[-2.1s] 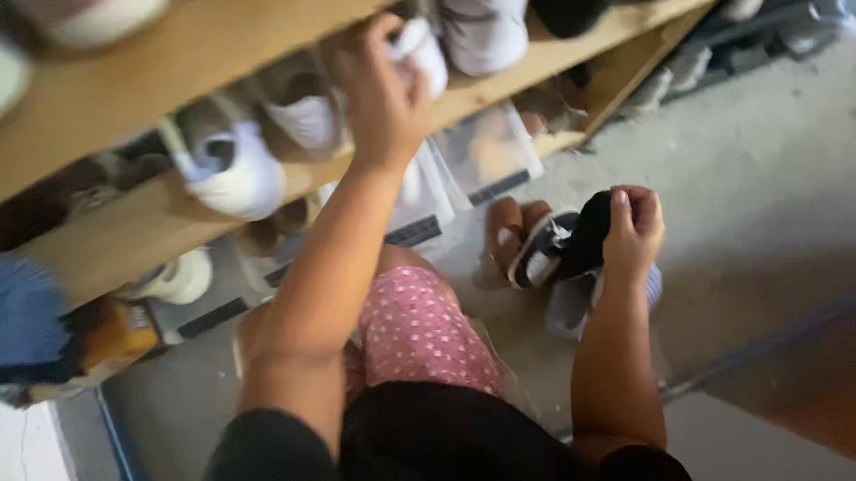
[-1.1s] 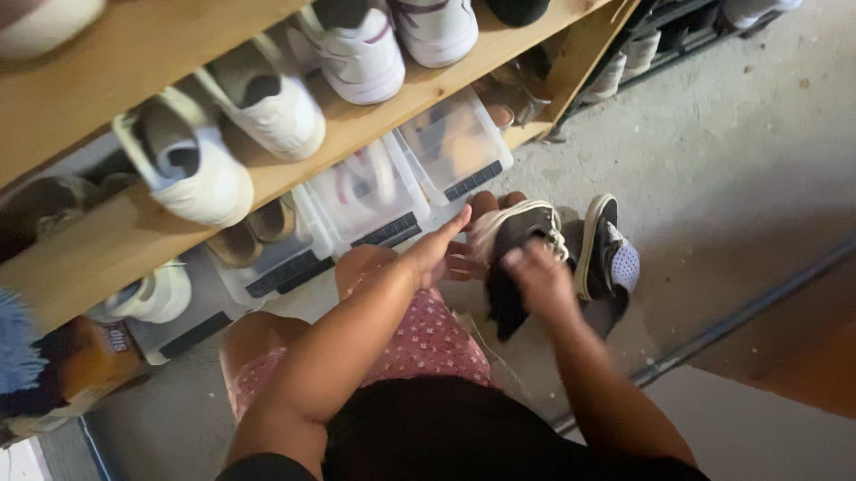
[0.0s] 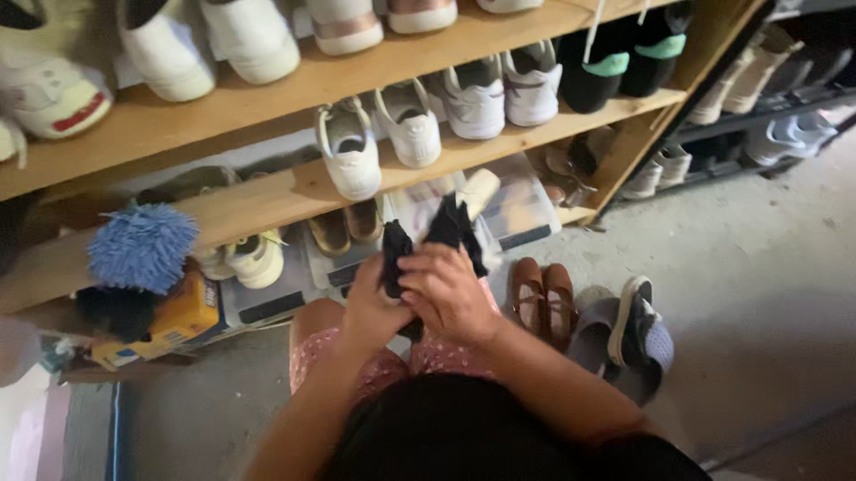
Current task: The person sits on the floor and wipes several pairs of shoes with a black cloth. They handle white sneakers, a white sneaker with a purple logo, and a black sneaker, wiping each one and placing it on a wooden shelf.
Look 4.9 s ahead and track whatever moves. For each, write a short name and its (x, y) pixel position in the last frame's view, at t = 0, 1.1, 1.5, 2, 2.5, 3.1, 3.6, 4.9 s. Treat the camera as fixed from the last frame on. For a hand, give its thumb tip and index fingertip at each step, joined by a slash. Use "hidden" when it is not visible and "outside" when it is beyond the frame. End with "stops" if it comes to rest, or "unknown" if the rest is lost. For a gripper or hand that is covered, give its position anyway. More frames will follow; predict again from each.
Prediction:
black cloth: (435, 238) (471, 187) (455, 201) (483, 192) (462, 221) (452, 176) (430, 196) (450, 182)
black sneaker with white sole: (448, 234) (421, 257) (417, 257) (410, 261) (405, 282) (412, 272) (401, 261) (400, 269)
left hand: (419, 298)/(404, 254) (395, 310)/(378, 263) (398, 308)/(381, 261) (385, 320)/(366, 273) (391, 321)/(371, 277) (387, 321)/(371, 275) (389, 312)/(369, 267) (380, 330)/(365, 283)
right hand: (435, 261)/(432, 257) (490, 181)/(478, 172) (461, 236)/(452, 230) (507, 178)/(505, 178) (511, 173)/(493, 172) (480, 171)/(481, 168) (426, 206)/(424, 183) (448, 212)/(451, 209)

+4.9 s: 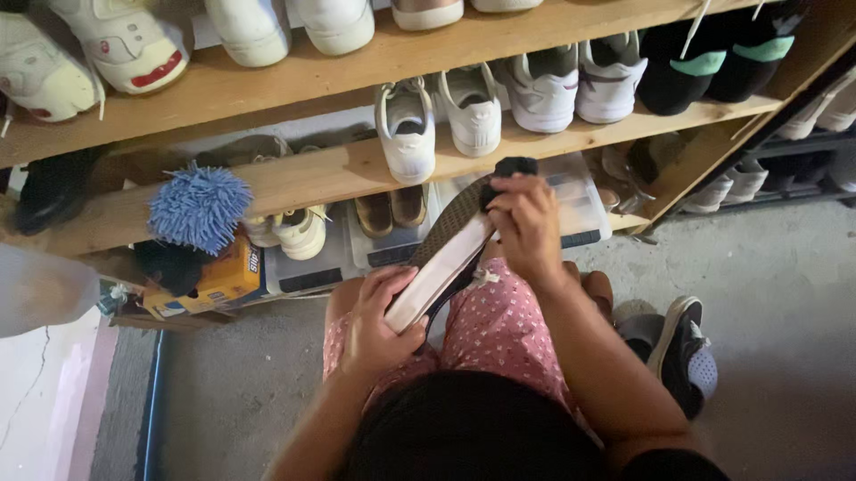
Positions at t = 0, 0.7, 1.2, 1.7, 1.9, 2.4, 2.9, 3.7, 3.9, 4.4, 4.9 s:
black cloth: (508, 178) (523, 209) (523, 294) (486, 299) (516, 272) (502, 253) (494, 249) (432, 251) (455, 253) (488, 219) (515, 215)
black sneaker with white sole: (444, 261) (461, 274) (470, 295) (434, 301) (473, 257) (442, 245) (445, 239) (427, 236) (414, 251) (417, 243) (440, 257)
left hand: (421, 321)/(412, 272) (421, 326)/(413, 277) (428, 348)/(391, 263) (418, 293)/(409, 262) (406, 350)/(391, 271) (400, 283)/(378, 246) (422, 293)/(387, 235) (399, 270)/(387, 254) (386, 286)/(368, 257) (385, 288)/(369, 249) (404, 303)/(384, 261)
right hand: (502, 209)/(506, 205) (524, 179)/(521, 181) (523, 200)/(508, 207) (480, 227)/(469, 231) (532, 198)/(512, 202) (519, 202)/(502, 208) (516, 193)/(505, 189) (440, 285)/(423, 276) (458, 255)/(449, 248) (514, 229)/(504, 203) (526, 179)/(524, 164)

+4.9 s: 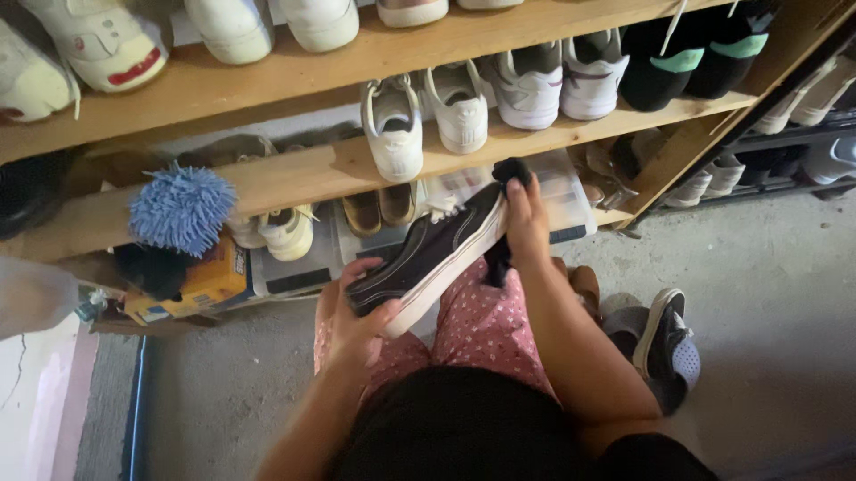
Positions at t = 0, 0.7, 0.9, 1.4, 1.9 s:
black cloth: (506, 214) (512, 212) (513, 225) (492, 204) (424, 259)
black sneaker with white sole: (431, 257) (424, 243) (417, 245) (397, 247) (294, 175)
left hand: (395, 303)/(374, 261) (371, 303)/(365, 254) (366, 300)/(360, 252) (363, 306)/(341, 259) (319, 223)/(275, 200)
right hand: (516, 178)/(514, 163) (540, 170)/(508, 164) (573, 173)/(531, 172) (477, 217)/(490, 171) (410, 209)/(424, 211)

